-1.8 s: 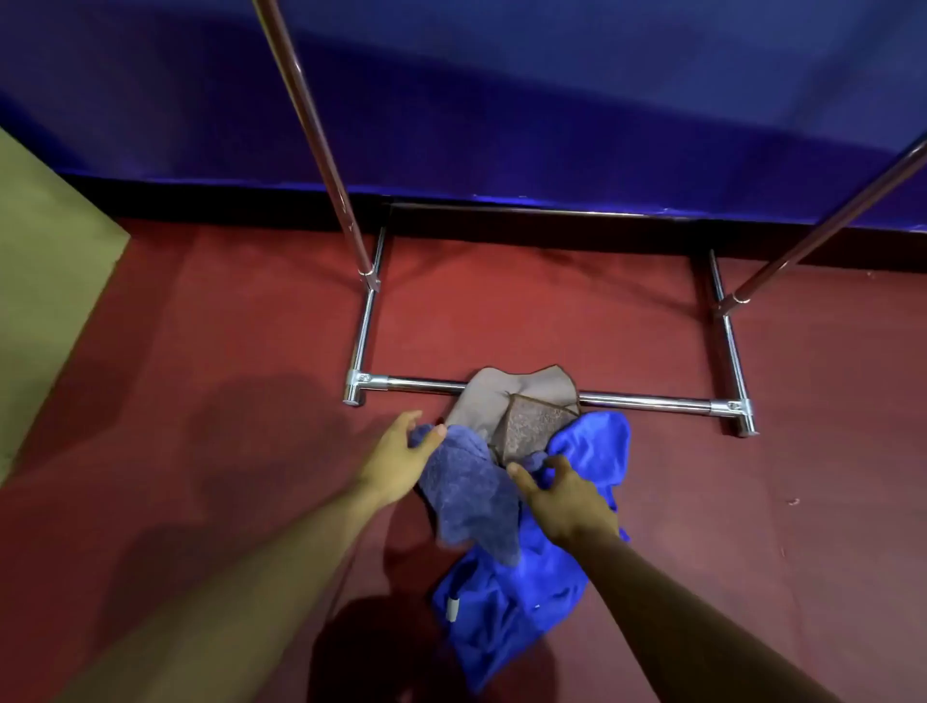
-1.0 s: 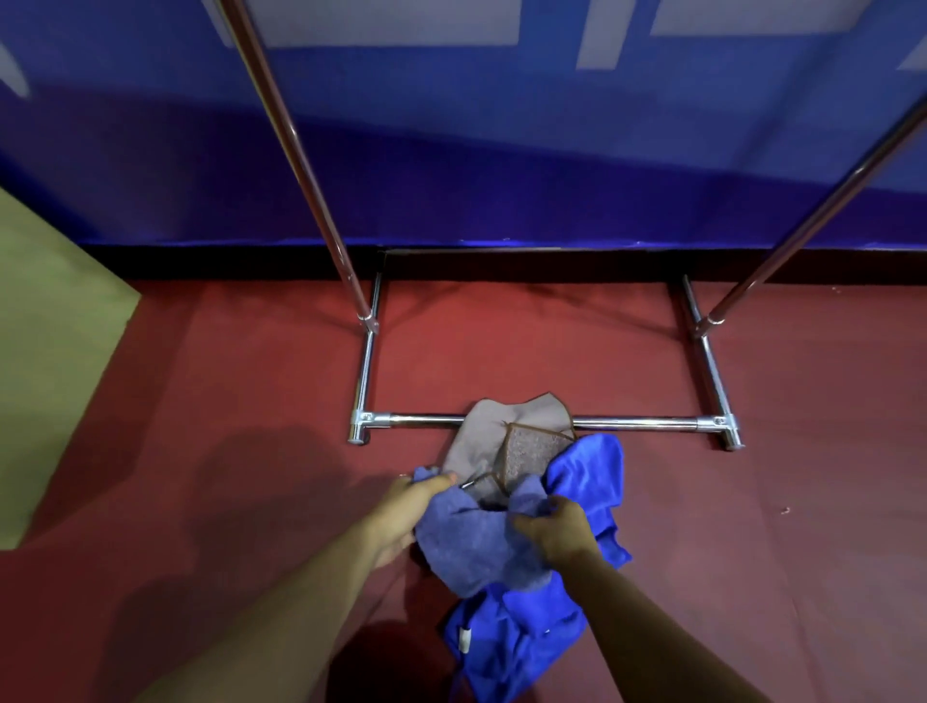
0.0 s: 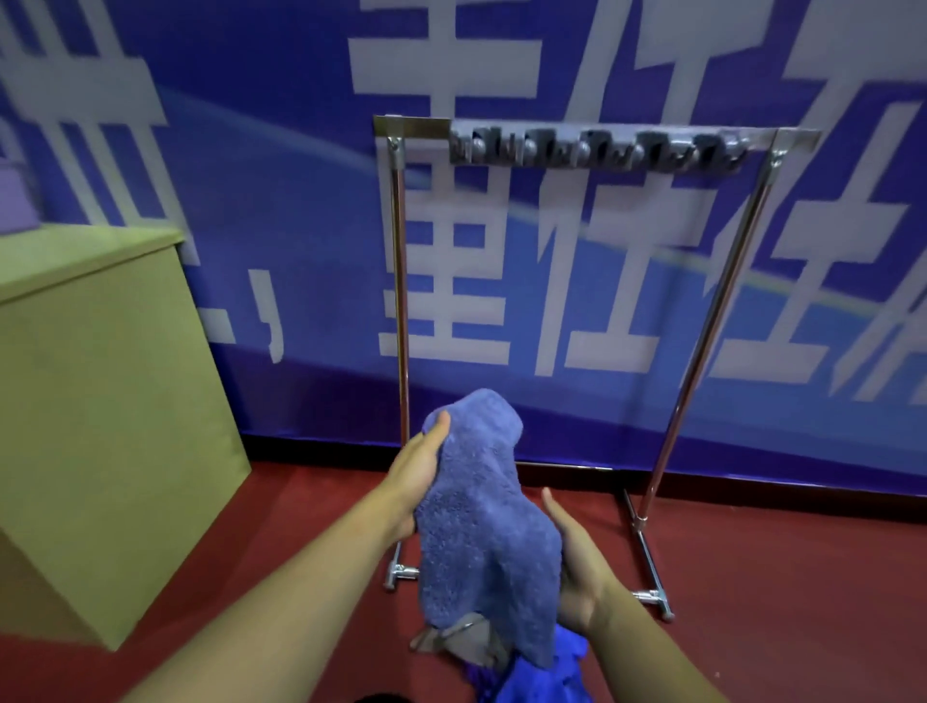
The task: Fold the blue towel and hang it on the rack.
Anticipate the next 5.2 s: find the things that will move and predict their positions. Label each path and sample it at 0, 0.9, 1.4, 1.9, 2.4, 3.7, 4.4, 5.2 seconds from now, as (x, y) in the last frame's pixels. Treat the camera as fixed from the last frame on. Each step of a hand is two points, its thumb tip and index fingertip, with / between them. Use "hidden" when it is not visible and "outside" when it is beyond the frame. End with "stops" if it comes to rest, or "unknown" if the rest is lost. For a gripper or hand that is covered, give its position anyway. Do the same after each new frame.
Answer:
grey-blue fluffy towel: (485, 525) (493, 539) (496, 545) (502, 525) (506, 507) (505, 513) (506, 533) (502, 510)
left hand: (449, 414)/(469, 429) (411, 500)/(430, 497) (410, 476)/(412, 479) (413, 479)/(411, 470) (414, 471)/(407, 459) (411, 465)/(408, 466) (412, 469)/(394, 463) (405, 466)/(402, 463)
right hand: (538, 488)/(490, 510) (571, 486)/(573, 484) (582, 509)/(586, 498) (600, 491)/(603, 485) (607, 484)/(616, 477) (598, 489)/(595, 495) (606, 484)/(619, 482) (599, 493)/(604, 484)

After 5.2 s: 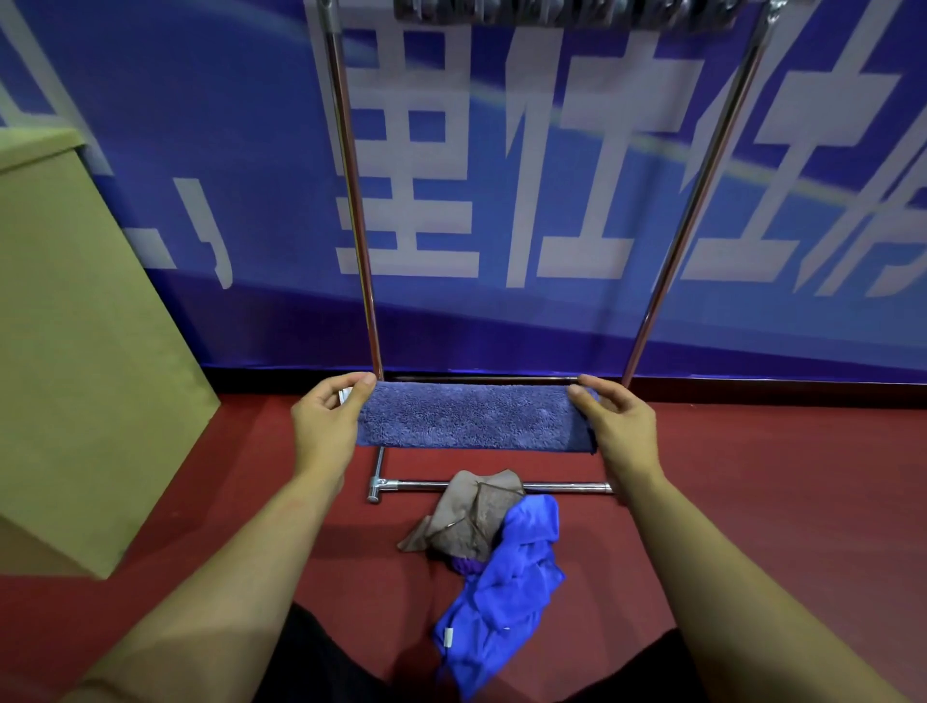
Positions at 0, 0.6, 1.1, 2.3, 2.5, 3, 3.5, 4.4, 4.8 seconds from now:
grey-blue fluffy towel: (475, 416) (480, 417) (478, 413) (494, 487) (483, 489) (467, 457) (466, 440) (480, 389) (446, 246)
left hand: (371, 380)/(367, 377) (386, 395)/(377, 386) (375, 383)/(377, 386) (519, 505)/(516, 481) (486, 431)/(483, 422) (481, 439)/(467, 411) (466, 404)/(466, 404) (478, 365)/(482, 362) (446, 193)/(452, 189)
right hand: (571, 393)/(576, 384) (569, 399)/(576, 397) (569, 399)/(566, 404) (484, 470)/(480, 470) (489, 458)/(484, 436) (478, 428)/(485, 376) (481, 404)/(475, 413) (492, 369)/(474, 370) (456, 208)/(437, 202)

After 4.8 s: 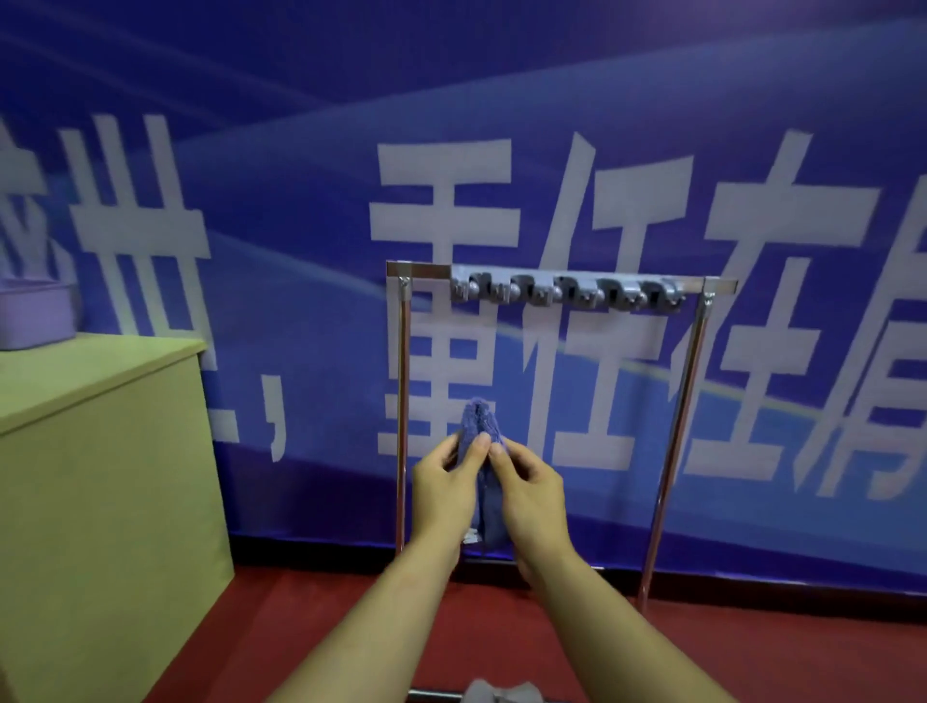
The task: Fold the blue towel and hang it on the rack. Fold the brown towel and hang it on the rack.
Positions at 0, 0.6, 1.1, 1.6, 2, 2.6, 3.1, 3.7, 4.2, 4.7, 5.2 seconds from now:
grey-blue fluffy towel: (482, 467) (469, 335) (466, 282) (461, 314) stops
brown towel: (501, 693) (501, 693) (501, 693) (501, 693) (501, 693) (501, 693) (501, 693) (501, 693) outside (483, 683) (484, 617)
left hand: (487, 439)/(490, 436) (447, 318)/(446, 309) (433, 269)/(434, 258) (441, 309)/(448, 304) (429, 326)/(420, 310) (475, 588)/(470, 569) outside outside outside outside/(456, 663) (453, 600)/(464, 657)
right hand: (493, 449)/(480, 444) (489, 323)/(481, 317) (488, 280)/(477, 277) (471, 309)/(466, 307) (482, 315)/(487, 303) (509, 576)/(517, 554) outside outside outside (490, 624)/(494, 623) (513, 537)/(510, 541)

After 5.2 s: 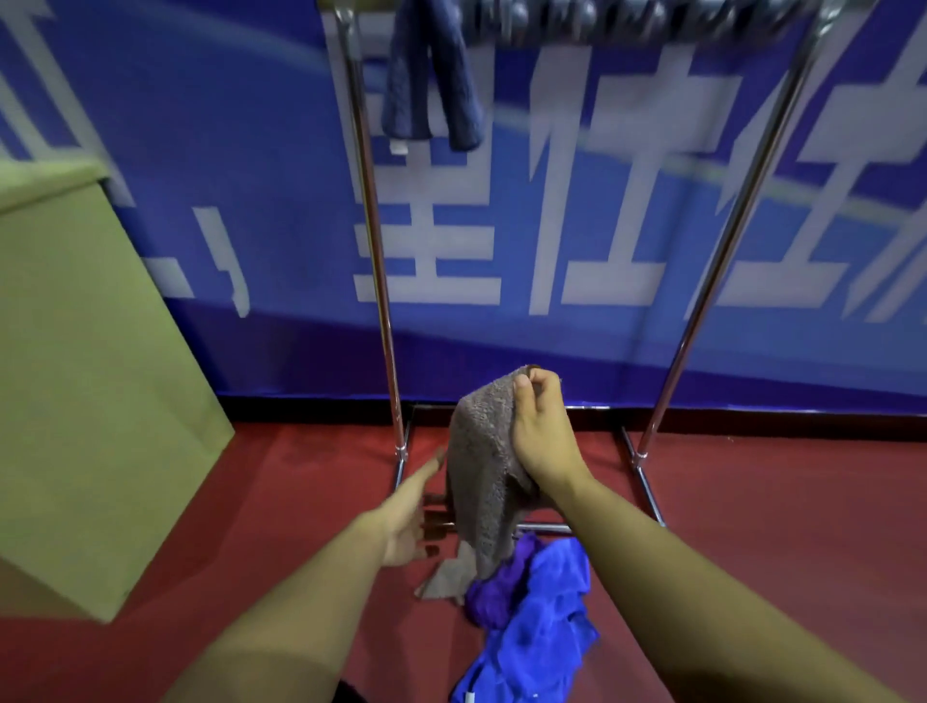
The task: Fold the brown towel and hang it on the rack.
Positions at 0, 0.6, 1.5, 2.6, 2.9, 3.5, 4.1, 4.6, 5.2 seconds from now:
brown towel: (485, 467) (497, 462) (490, 461) (498, 451) (496, 456) (504, 451) (505, 445) (506, 452) (508, 440)
left hand: (448, 450)/(465, 502) (438, 452)/(455, 455) (393, 418)/(402, 421) (391, 403)/(399, 415) (392, 410)/(396, 408) (399, 409)/(389, 396) (390, 396)/(392, 432) (394, 412)/(392, 405) (390, 403)/(386, 401)
right hand: (520, 376)/(516, 382) (582, 371)/(568, 371) (592, 433)/(591, 418) (598, 429)/(608, 404) (593, 428)/(619, 400) (607, 418)/(600, 422) (622, 400)/(613, 399) (614, 414)/(612, 413) (624, 403)/(628, 406)

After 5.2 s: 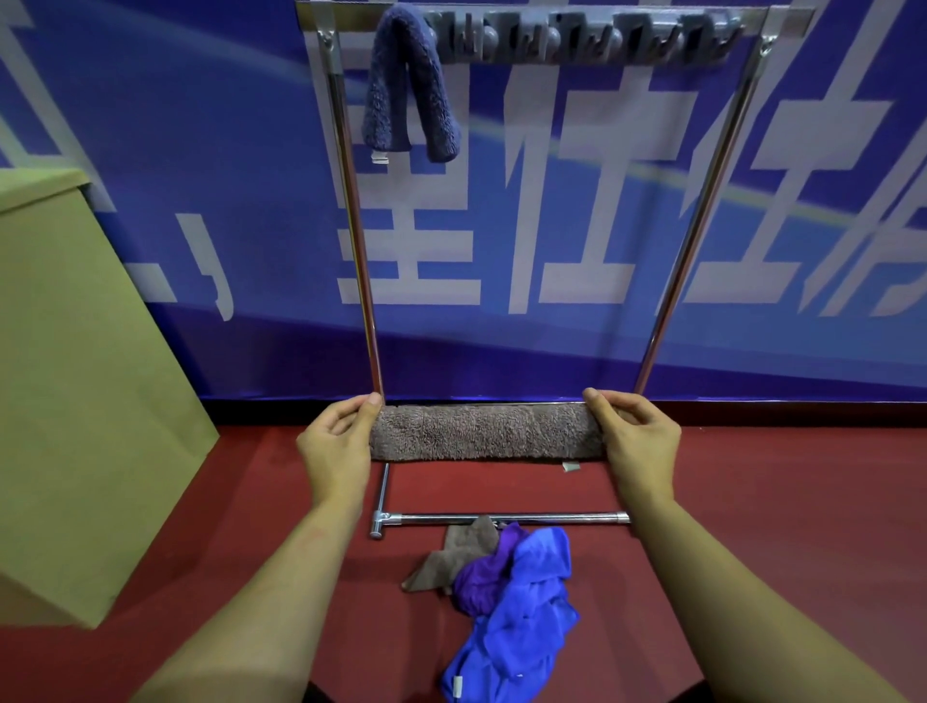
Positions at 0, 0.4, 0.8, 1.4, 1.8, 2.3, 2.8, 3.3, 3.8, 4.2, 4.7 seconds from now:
brown towel: (487, 432) (484, 431) (484, 431) (485, 438) (484, 432) (483, 432) (493, 441) (435, 489) (446, 497) (455, 476) (476, 459)
left hand: (376, 399)/(372, 398) (392, 410)/(379, 398) (392, 410)/(361, 393) (383, 411)/(381, 422) (374, 392)/(375, 426) (384, 386)/(386, 407) (427, 382)/(419, 377) (452, 414)/(443, 395) (395, 419)/(385, 418) (453, 470)/(464, 479) (422, 380)/(473, 411)
right hand: (591, 395)/(595, 397) (573, 411)/(589, 395) (570, 406)/(597, 395) (579, 407)/(574, 422) (587, 391)/(586, 422) (588, 398)/(583, 421) (577, 440)/(576, 472) (468, 509)/(469, 466) (455, 461)/(443, 448) (463, 438)/(464, 398) (489, 418)/(497, 388)

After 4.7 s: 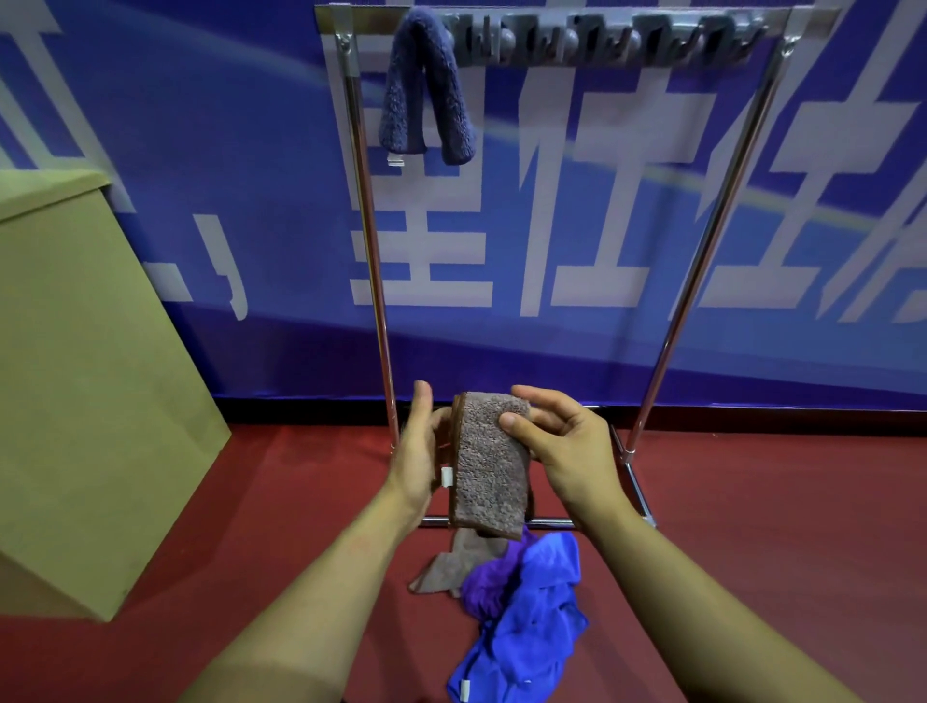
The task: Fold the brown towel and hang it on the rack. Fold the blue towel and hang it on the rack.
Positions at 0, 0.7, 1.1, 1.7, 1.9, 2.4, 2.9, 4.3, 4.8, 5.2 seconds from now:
brown towel: (490, 462) (495, 460) (510, 458) (494, 431) (495, 409) (526, 254) (527, 34) (485, 117) hidden hidden
bright blue cloth: (527, 623) (527, 623) (527, 623) (527, 623) (527, 623) (527, 623) (527, 623) (527, 623) (527, 623) (515, 554)
left hand: (435, 382)/(486, 414) (473, 402)/(478, 426) (484, 409)/(472, 406) (492, 413)/(491, 401) (499, 407)/(506, 391) (501, 238)/(507, 218) outside (491, 385)/(488, 378) (476, 542)/(480, 547) (499, 591)/(496, 590)
right hand: (503, 422)/(511, 392) (513, 406)/(513, 428) (530, 405)/(535, 427) (510, 413)/(496, 414) (511, 404)/(504, 391) (573, 232)/(553, 235) outside/(564, 12) (532, 382)/(532, 368) (534, 561)/(539, 547) (523, 564)/(538, 602)

